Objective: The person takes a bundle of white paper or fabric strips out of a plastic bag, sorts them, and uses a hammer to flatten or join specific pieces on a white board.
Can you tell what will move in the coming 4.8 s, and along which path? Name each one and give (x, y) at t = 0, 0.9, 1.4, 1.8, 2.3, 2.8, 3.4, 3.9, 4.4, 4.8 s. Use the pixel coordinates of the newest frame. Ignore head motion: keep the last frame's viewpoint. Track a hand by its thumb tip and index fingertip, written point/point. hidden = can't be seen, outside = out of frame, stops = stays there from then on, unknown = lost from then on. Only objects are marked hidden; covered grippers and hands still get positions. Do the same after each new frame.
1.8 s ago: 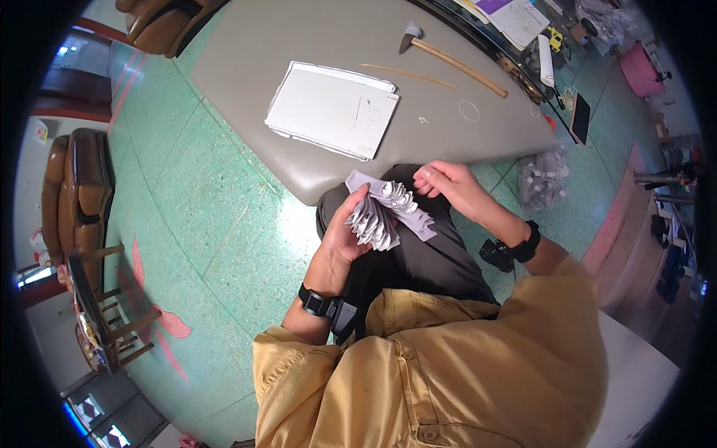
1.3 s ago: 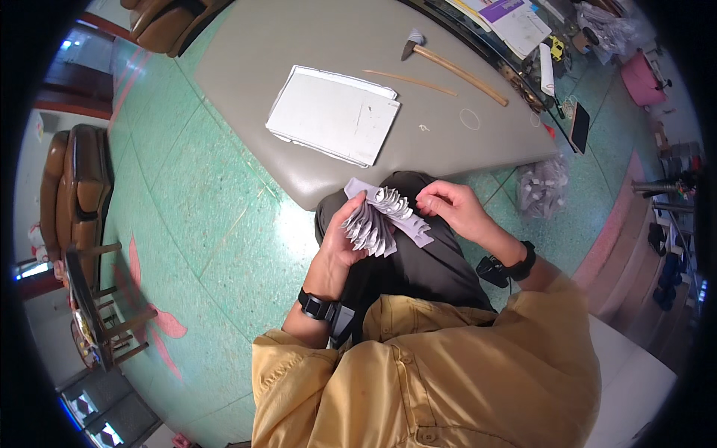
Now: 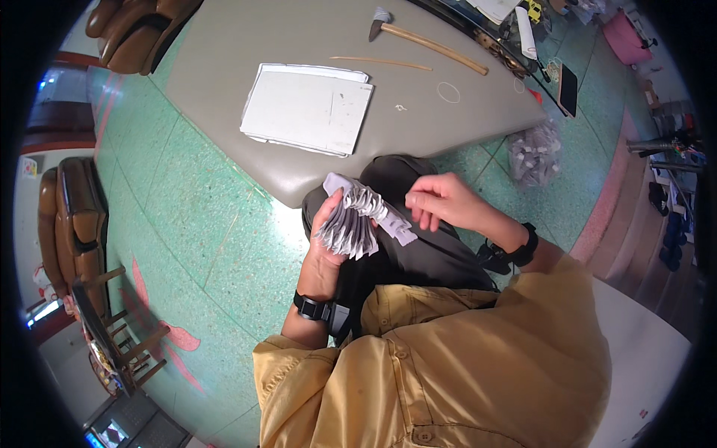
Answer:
stack of lilac V-shaped fabric pieces: (354, 217) (345, 213) (343, 215) (336, 215) (328, 218) (327, 223) (341, 223) (356, 219) (325, 168) (284, 107)
lilac V-shaped fabric piece: hidden hidden hidden hidden hidden hidden hidden hidden (376, 126) (399, 126)
left hand: (337, 189)/(361, 191) (327, 190)/(349, 189) (334, 202)/(354, 195) (333, 204)/(351, 193) (333, 212)/(339, 194) (339, 213)/(349, 200) (330, 208)/(342, 192) (325, 211)/(351, 194) (303, 157)/(321, 148) (276, 98)/(285, 102)
right hand: (410, 199)/(411, 207) (399, 229)/(401, 235) (387, 218)/(381, 200) (383, 224)/(375, 206) (389, 233)/(381, 225) (383, 235)/(383, 236) (388, 229)/(391, 229) (386, 208)/(382, 192) (393, 131)/(393, 122) (406, 119)/(407, 115)

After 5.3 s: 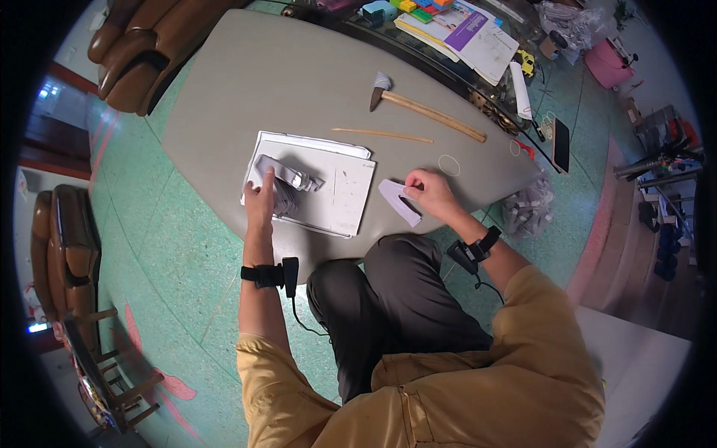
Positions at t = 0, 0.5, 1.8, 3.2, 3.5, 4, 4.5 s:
stack of lilac V-shaped fabric pieces: (280, 181) (285, 184) (306, 175) (413, 153) stops
lilac V-shaped fabric piece: (398, 199) (371, 233) (356, 208) (381, 219) (377, 225) (360, 224) (379, 206)
left hand: (270, 171)/(258, 181) (361, 219)/(365, 219) (304, 163)/(300, 174) (381, 213)/(386, 216) (373, 217)/(380, 223) (366, 220)/(375, 217) (377, 229)/(362, 225)
right hand: (409, 190)/(409, 184) (380, 216)/(375, 211) (371, 193)/(364, 188) (399, 203)/(392, 195) (396, 202)/(395, 199) (397, 210)/(394, 209) (393, 224)/(394, 227)

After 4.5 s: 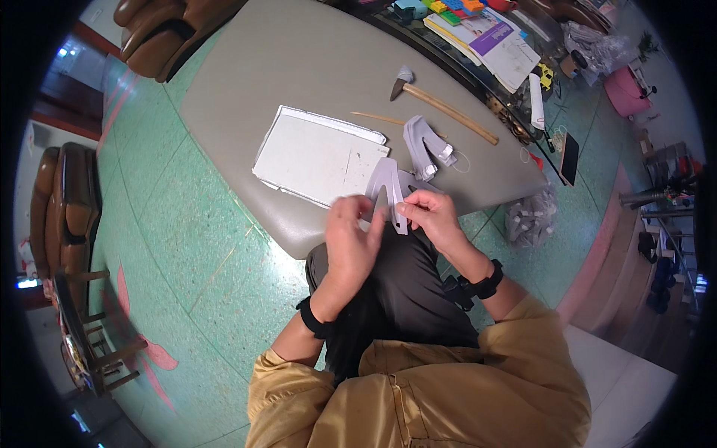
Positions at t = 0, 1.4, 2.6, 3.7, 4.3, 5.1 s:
lilac V-shaped fabric piece: (387, 188) (372, 230) (366, 223) (365, 219) (366, 220) (371, 221)
left hand: (382, 209)/(369, 204) (382, 234)/(383, 235) (377, 225)/(379, 227) (369, 215)/(374, 218) (382, 221)/(386, 226) (382, 227)/(387, 228)
right hand: (398, 208)/(398, 211) (392, 239)/(391, 245) (399, 243)/(396, 247) (403, 235)/(398, 240) (406, 230)/(407, 230) (401, 234)/(398, 241)

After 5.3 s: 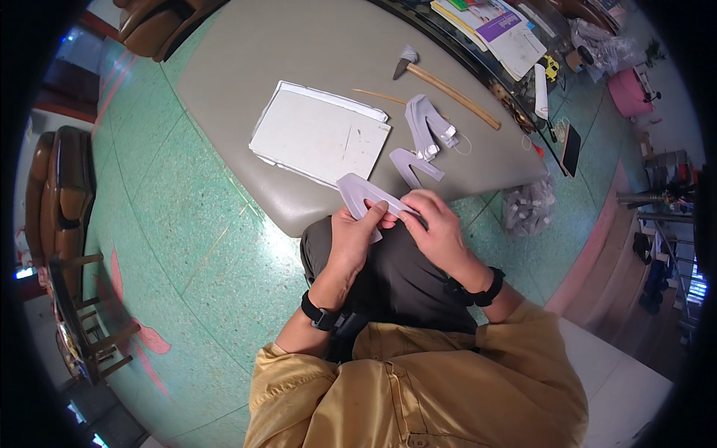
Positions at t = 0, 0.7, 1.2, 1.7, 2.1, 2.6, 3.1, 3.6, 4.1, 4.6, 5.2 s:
lilac V-shaped fabric piece: (366, 197) (365, 199) (381, 208) (388, 244) (371, 222) (348, 170) (353, 162) (351, 160) (353, 159) (347, 159) (342, 154)
wooden-handled hammer: (445, 88) (445, 88) (445, 88) (445, 88) (445, 88) (445, 88) (448, 89) (461, 75) (394, 147) (387, 157) (372, 161)
left hand: (383, 205)/(386, 206) (385, 208)/(385, 206) (368, 201)/(361, 177) (389, 228)/(388, 230) (371, 206)/(365, 209) (337, 160)/(336, 151) (336, 171)/(348, 151) (335, 174)/(348, 152) (341, 175)/(350, 152) (335, 180)/(340, 159) (331, 181)/(335, 162)
right hand: (405, 213)/(406, 202) (400, 217)/(404, 202) (415, 212)/(405, 213) (412, 228)/(407, 232) (396, 202)/(395, 211) (359, 150)/(371, 151) (482, 111)/(477, 102) (477, 121)/(478, 121) (408, 171)/(418, 179) (399, 177)/(412, 179) (383, 173)/(399, 176)

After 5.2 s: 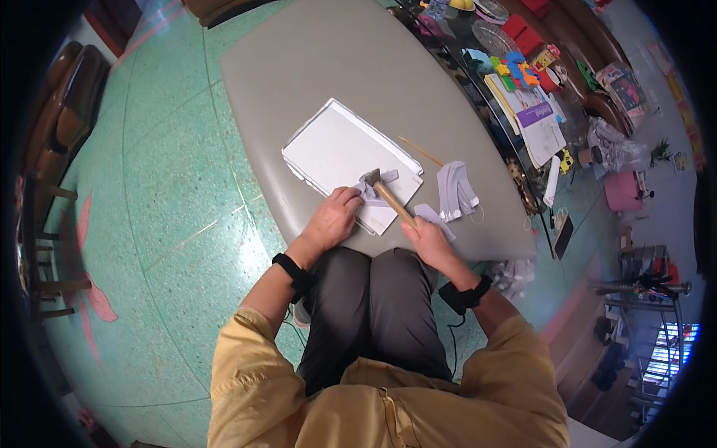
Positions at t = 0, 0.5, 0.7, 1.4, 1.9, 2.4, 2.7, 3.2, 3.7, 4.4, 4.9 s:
lilac V-shaped fabric piece: (369, 192) (370, 192) (365, 191) (366, 186) (367, 186) (367, 186) (367, 186) (363, 191) (366, 203) (380, 202) (398, 214)
wooden-handled hammer: (397, 207) (410, 199) (413, 174) (419, 173) stops
left hand: (351, 214)/(360, 197) (352, 217)/(360, 202) (349, 215)/(356, 200) (357, 206)/(362, 195) (359, 204)/(363, 193) (359, 204)/(364, 194) (358, 204)/(364, 194) (337, 198)/(331, 185) (364, 217)/(368, 220) (371, 211)/(376, 219) (387, 227)/(390, 237)
right hand: (403, 221)/(415, 228) (412, 215)/(419, 220) (416, 202)/(425, 198) (380, 201)/(377, 194) (379, 203)/(379, 199) (379, 203)/(380, 202) (382, 206)/(381, 202) (379, 208)/(383, 206) (377, 221)/(377, 222) (391, 222)/(384, 230) (399, 222)/(399, 224)

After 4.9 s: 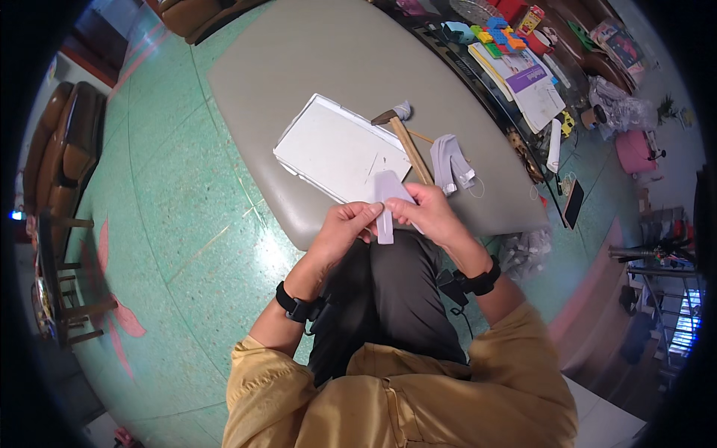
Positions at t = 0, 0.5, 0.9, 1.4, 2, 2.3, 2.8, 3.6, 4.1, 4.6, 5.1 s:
lilac V-shaped fabric piece: (388, 196) (400, 193) (397, 196) (396, 201) (394, 208) (392, 204) (368, 195) (363, 171) (357, 160) (354, 160) (349, 162)
wooden-handled hammer: (412, 152) (412, 152) (412, 152) (412, 152) (412, 152) (412, 152) (412, 152) (411, 149) (410, 143) (388, 182) (385, 175)
left hand: (378, 210)/(383, 220) (379, 219)/(375, 215) (380, 220)/(374, 216) (375, 220)/(379, 218) (376, 224)/(377, 227) (379, 220)/(378, 222) (363, 204)/(363, 209) (343, 182)/(338, 169) (348, 195)/(356, 174) (347, 196)/(351, 174) (337, 196)/(344, 176)
right hand: (389, 204)/(391, 206) (391, 206)/(389, 212) (389, 212)/(391, 216) (389, 219)/(391, 219) (389, 203)/(391, 207) (387, 198)/(389, 202) (388, 210)/(385, 217) (402, 165)/(403, 156) (411, 159)/(417, 158) (397, 201)/(409, 201) (390, 196)/(402, 198)

